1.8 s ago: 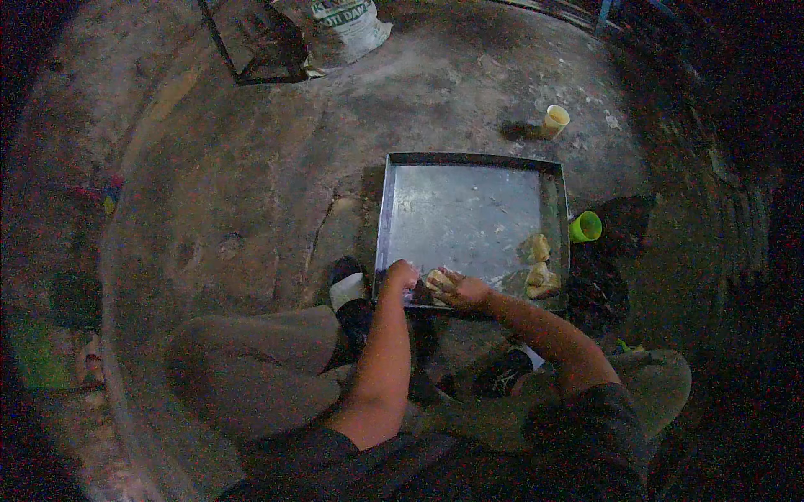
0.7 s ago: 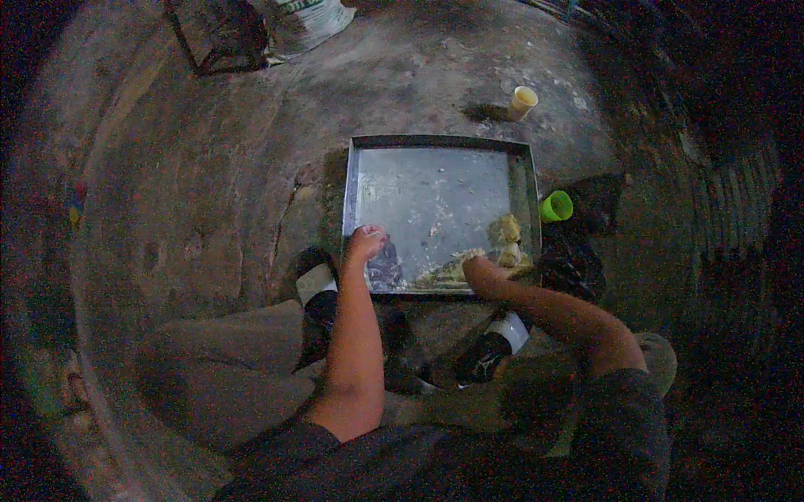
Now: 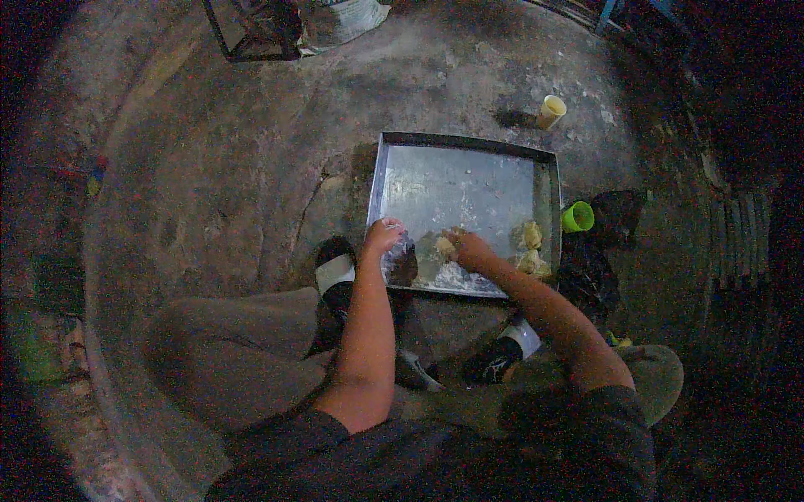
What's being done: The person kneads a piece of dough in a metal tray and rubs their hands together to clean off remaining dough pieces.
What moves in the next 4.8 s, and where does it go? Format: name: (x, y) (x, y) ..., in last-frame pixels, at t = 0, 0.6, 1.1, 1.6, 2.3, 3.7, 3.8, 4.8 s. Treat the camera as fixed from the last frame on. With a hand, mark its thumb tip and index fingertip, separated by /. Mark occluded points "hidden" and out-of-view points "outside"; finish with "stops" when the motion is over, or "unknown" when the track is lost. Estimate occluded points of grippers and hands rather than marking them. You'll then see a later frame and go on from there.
pale floury dough ball: (447, 245) (432, 263) (479, 175) (460, 206) (409, 262) hidden hidden (484, 236)
left hand: (402, 228)/(400, 226) (405, 243)/(401, 240) (409, 269)/(392, 252) (419, 260)/(418, 250) (393, 237)/(391, 227) (427, 206)/(432, 215) (430, 208)/(433, 216) (406, 219)/(398, 227)
right hand: (445, 255)/(445, 233) (435, 278)/(422, 262) (475, 180)/(477, 166) (456, 223)/(451, 207) (413, 279)/(401, 266) (440, 240)/(430, 228) (443, 240)/(432, 228) (501, 210)/(493, 226)

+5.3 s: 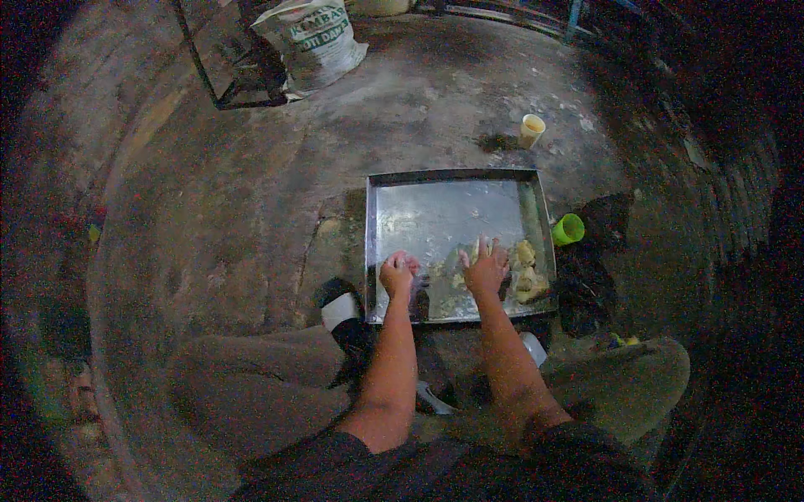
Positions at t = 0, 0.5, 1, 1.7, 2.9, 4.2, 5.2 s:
pale floury dough ball: (481, 256) (448, 263) (427, 225) (402, 257) (417, 252) hidden (410, 223)
left hand: (398, 251)/(402, 250) (402, 249)/(407, 250) (390, 242)/(397, 244) (387, 243)/(394, 247) (425, 257)/(420, 240) (443, 254)/(451, 234) (389, 215)/(401, 211)
right hand: (463, 255)/(481, 238) (441, 270)/(442, 255) (421, 230)/(433, 216) (406, 270)/(398, 251) (464, 260)/(462, 245) (493, 220)/(493, 215) (442, 263)/(436, 243)

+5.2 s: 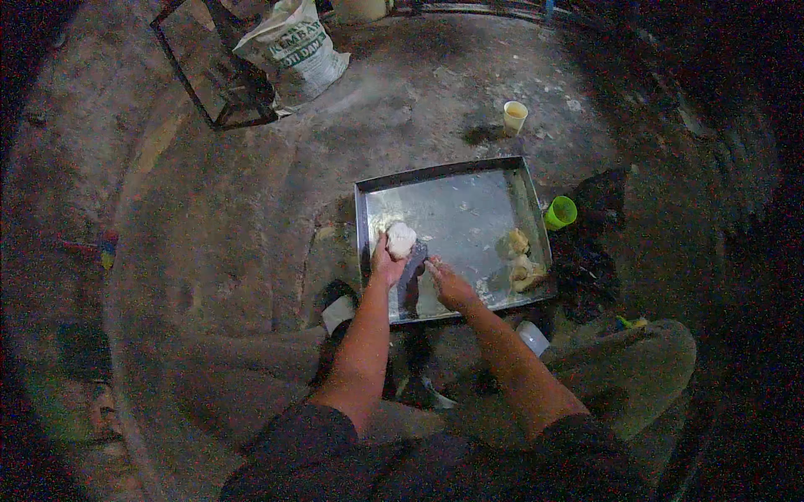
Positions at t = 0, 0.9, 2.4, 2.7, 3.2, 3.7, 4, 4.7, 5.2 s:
pale floury dough ball: (401, 238) (415, 249) hidden hidden (401, 265) (403, 265) stops
left hand: (378, 229)/(392, 226) (444, 266)/(443, 259) (434, 248)/(438, 245) (422, 251)/(424, 251) (402, 268)/(403, 260) (403, 276)/(392, 258) (397, 272)/(394, 265) (427, 241)/(433, 247) (414, 250)/(414, 248)
right hand: (435, 281)/(428, 260) (449, 270)/(445, 256) (460, 236)/(438, 238) (456, 236)/(447, 236) (442, 253)/(452, 242) (435, 284)/(437, 255) (431, 265)/(434, 251) (471, 222)/(435, 225) (460, 241)/(441, 240)

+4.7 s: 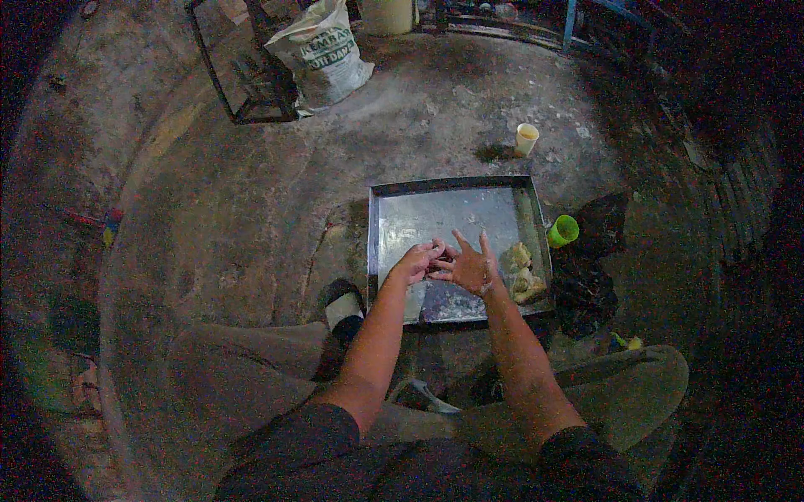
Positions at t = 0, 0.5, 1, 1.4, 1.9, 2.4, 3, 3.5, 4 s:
left hand: (446, 246)/(451, 251) (433, 252)/(433, 250) (424, 259)/(421, 257) (422, 281)/(412, 262) (426, 282)/(412, 258) (418, 271)/(411, 262) (461, 270)/(461, 268) (451, 274)/(449, 274) (448, 261)/(448, 261)
right hand: (489, 233)/(454, 232) (476, 249)/(459, 245) (454, 271)/(451, 261) (446, 271)/(444, 261) (489, 299)/(490, 292) (465, 299)/(468, 295) (495, 249)/(463, 258) (477, 255)/(456, 269) (465, 268)/(473, 275)

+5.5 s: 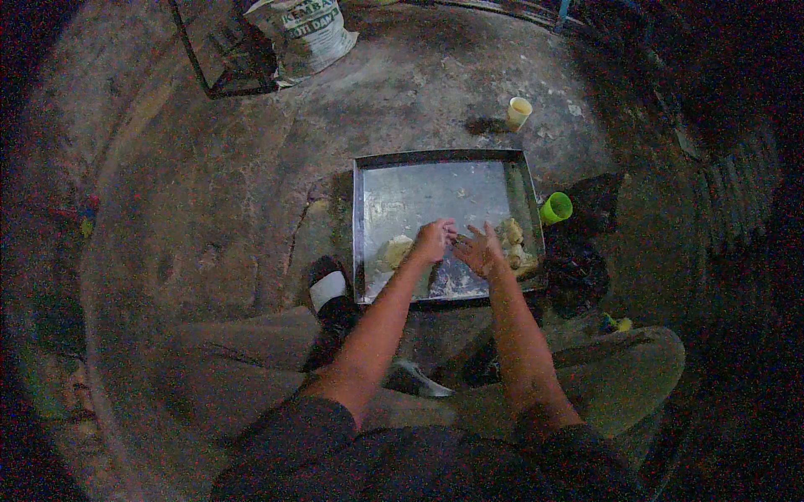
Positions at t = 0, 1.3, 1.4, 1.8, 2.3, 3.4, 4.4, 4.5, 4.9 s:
pale floury dough ball: (398, 251) (400, 245) (399, 244) (396, 251) (401, 255) (428, 259) (449, 264) (446, 262) (435, 245)
left hand: (448, 232)/(452, 225) (398, 250)/(387, 233) (399, 252)/(386, 234) (400, 258)/(382, 237) (404, 253)/(384, 239) (416, 257)/(413, 256) (440, 266)/(440, 256) (434, 260)/(437, 253) (423, 220)/(438, 229)
right hand: (484, 219)/(465, 224) (454, 285)/(444, 280) (460, 278)/(453, 271) (434, 287)/(441, 284) (416, 280)/(416, 282) (431, 263)/(437, 259) (444, 276)/(459, 247) (442, 275)/(457, 246) (432, 249)/(441, 233)

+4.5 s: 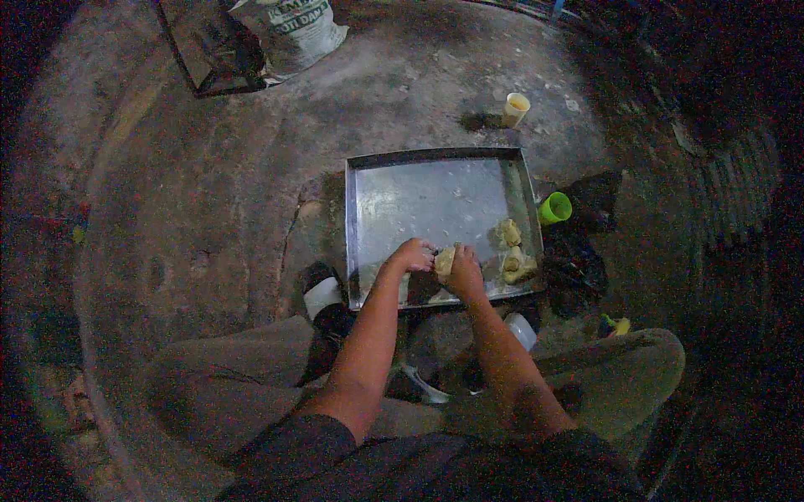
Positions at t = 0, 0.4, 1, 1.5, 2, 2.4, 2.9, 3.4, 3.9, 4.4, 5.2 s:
pale floury dough ball: (446, 262) (436, 245) (449, 250) (451, 234) (452, 216) (428, 229) (447, 217) (426, 214) (433, 222) (445, 219) (424, 232)
left hand: (434, 260)/(437, 252) (423, 220)/(439, 229) (441, 213)/(447, 236) (433, 205)/(461, 217) (451, 207)/(452, 194) (422, 204)/(426, 221) (423, 197)/(453, 207) (411, 191)/(435, 208) (418, 192)/(425, 195) (409, 188)/(411, 197) (398, 225)/(395, 219)
right hand: (442, 275)/(458, 246) (432, 249)/(441, 232) (474, 217)/(450, 219) (453, 210)/(452, 226) (468, 193)/(446, 204) (451, 200)/(431, 207) (450, 206)/(456, 205) (435, 205)/(447, 185) (457, 202)/(435, 203) (447, 197)/(454, 207) (418, 245)/(423, 222)

